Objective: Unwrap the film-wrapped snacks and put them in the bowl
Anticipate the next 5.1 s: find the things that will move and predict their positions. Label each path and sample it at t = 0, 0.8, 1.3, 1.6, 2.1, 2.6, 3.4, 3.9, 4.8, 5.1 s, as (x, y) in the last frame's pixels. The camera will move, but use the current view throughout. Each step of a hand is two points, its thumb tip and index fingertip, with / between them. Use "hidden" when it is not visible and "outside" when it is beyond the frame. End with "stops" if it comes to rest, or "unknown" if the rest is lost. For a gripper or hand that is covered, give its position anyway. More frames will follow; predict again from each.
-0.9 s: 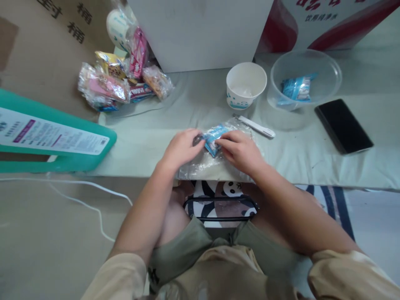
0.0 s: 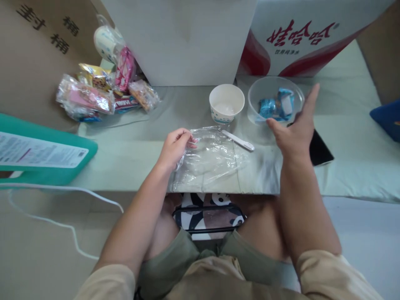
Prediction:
clear plastic film: (211, 157) (211, 130) (212, 143) (207, 143) (201, 136) (201, 160) (196, 151) (208, 147) (201, 156) (207, 153)
left hand: (191, 133)/(192, 139) (173, 131)/(177, 136) (191, 132)/(190, 136) (179, 129)/(174, 127) (181, 146)/(183, 132) (165, 141)/(163, 149) (158, 121)/(192, 135) (200, 148)/(200, 143) (200, 149)/(188, 142) (200, 149)/(200, 144)
right hand: (265, 119)/(303, 80) (239, 139)/(223, 138) (237, 138)/(233, 142) (240, 140)/(254, 122) (234, 147)/(236, 128) (246, 140)/(248, 143) (198, 159)/(203, 161) (217, 144)/(216, 147) (208, 155)/(212, 149) (214, 150)/(217, 147)

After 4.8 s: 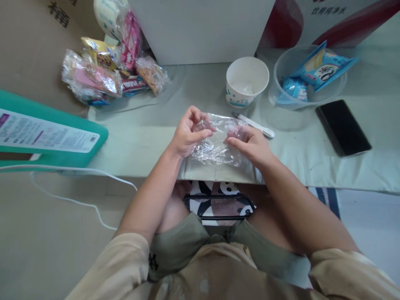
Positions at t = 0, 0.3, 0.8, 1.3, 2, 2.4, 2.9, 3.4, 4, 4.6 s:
clear plastic film: (216, 140) (222, 137) (220, 129) (225, 125) (242, 85) hidden hidden hidden hidden hidden
orange snack packet: (152, 75) (152, 75) (152, 75) (152, 75) (152, 75) (152, 75) (181, 86) (199, 121) (225, 127) (198, 113)
yellow cookie packet: hidden hidden hidden hidden hidden hidden hidden (209, 112) (233, 113) hidden
clear plastic film: (154, 75) (154, 75) (154, 75) (154, 75) (154, 75) (154, 75) (182, 82) (202, 125) (226, 125) (200, 110)
left hand: (217, 132)/(202, 124) (214, 133)/(214, 128) (197, 123)/(197, 111) (230, 130)/(229, 129) (199, 111)/(201, 117) (199, 124)/(198, 127) (178, 110)/(177, 116) (204, 115)/(196, 105) unknown
right hand: (224, 140)/(228, 133) (232, 133)/(234, 131) (231, 134)/(242, 120) (230, 131)/(233, 125) (244, 87)/(242, 84) (166, 78)/(173, 57) (181, 104)/(182, 79) (216, 151)/(219, 121) (231, 130)/(234, 135) (253, 129)/(254, 130)

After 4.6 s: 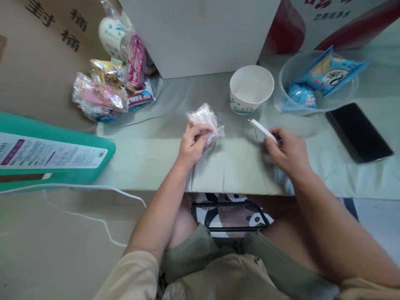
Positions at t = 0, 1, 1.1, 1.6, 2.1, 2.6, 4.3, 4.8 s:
white utility knife: (265, 132) (230, 135) (226, 138) (254, 129) (275, 130) stops
orange snack packet: (204, 125) (209, 119) (201, 115) (208, 130) (214, 142) (216, 149) (217, 144) (256, 122)
yellow cookie packet: hidden hidden hidden hidden (221, 133) (219, 137) (235, 134) (256, 114)
clear plastic film: (206, 122) (212, 116) (203, 113) (210, 125) (218, 143) (218, 148) hidden (212, 128)
left hand: (211, 132)/(212, 132) (216, 131)/(214, 133) (209, 126)/(204, 128) (209, 129)/(188, 108) (200, 127)/(195, 126) (213, 133)/(199, 149) unknown
right hand: (261, 138)/(262, 138) (230, 141)/(227, 149) (228, 146)/(225, 154) (264, 136)/(260, 132) (242, 158)/(238, 162) (235, 156)/(232, 149) (243, 130)/(232, 127) unknown

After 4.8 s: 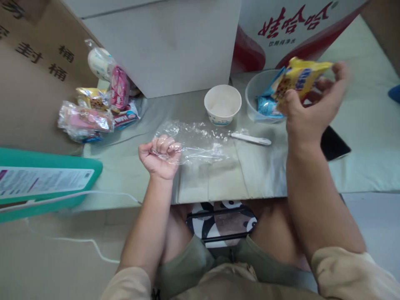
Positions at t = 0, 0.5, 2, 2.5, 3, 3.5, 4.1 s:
orange snack packet: (231, 134) (271, 108) stops
yellow cookie packet: (233, 126) (252, 104) stops
clear plastic film: (191, 143) (187, 150) (200, 156) (201, 154) (205, 139) (204, 150) (201, 163)
left hand: (155, 138)/(153, 154) (156, 137)/(152, 152) (166, 142)/(168, 145) (176, 153)/(174, 145) (165, 145)/(162, 145) (170, 152)/(168, 152) (173, 151)/(173, 153)

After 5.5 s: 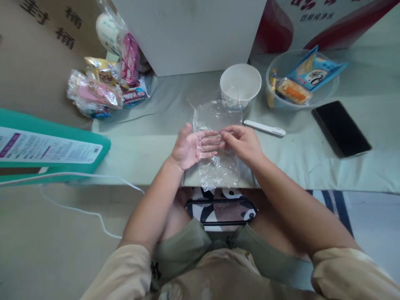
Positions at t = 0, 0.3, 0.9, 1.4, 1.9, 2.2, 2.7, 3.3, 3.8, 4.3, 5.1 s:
clear plastic film: (217, 145) (215, 142) (221, 149) (216, 139) (219, 140) (213, 143) (218, 130) (210, 103) (242, 82) (237, 90) (237, 90)
left hand: (204, 125)/(213, 135) (209, 136)/(211, 132) (205, 133)/(207, 139) (210, 139)/(211, 135) (211, 146)/(209, 132) (196, 126)/(197, 138) (200, 126)/(195, 124) (211, 101)/(204, 105) (232, 92)/(239, 84) unknown
right hand: (216, 132)/(217, 135) (224, 145)/(218, 136) (239, 126)/(236, 112) (225, 137)/(225, 134) (225, 137)/(224, 134) (237, 130)/(233, 139) (226, 135)/(229, 134) (249, 125)/(244, 125) (251, 118)/(247, 122) (239, 118)/(237, 124) (158, 104)/(141, 91)

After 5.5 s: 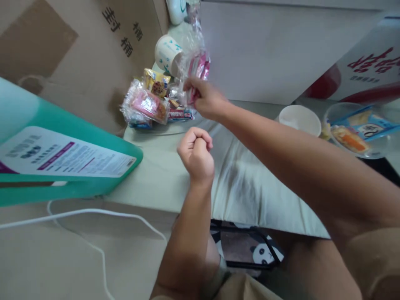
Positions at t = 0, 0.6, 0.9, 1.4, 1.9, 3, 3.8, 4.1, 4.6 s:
white utility knife: (308, 164) (308, 164) (308, 164) (308, 164) (300, 159) (298, 177) (388, 188) stops
film-wrapped pink snack packet: (197, 75) (275, 177) (270, 161) (266, 166) (264, 160) (256, 153) (275, 168) (271, 166) (263, 159)
left hand: (204, 142)/(205, 146) (279, 163)/(275, 142) (260, 155)/(271, 151) (267, 180)/(270, 162) (263, 166)/(266, 163) (259, 155)/(249, 154) (254, 158)/(252, 167) (234, 150)/(236, 158) (224, 148)/(223, 141)
right hand: (198, 104)/(186, 97) (289, 194)/(290, 193) (290, 179)/(293, 156) (284, 174)/(278, 173) (300, 168)/(295, 158) (284, 180)/(286, 187) (306, 179)/(296, 169) (312, 178)/(303, 166) (321, 173)/(311, 164)

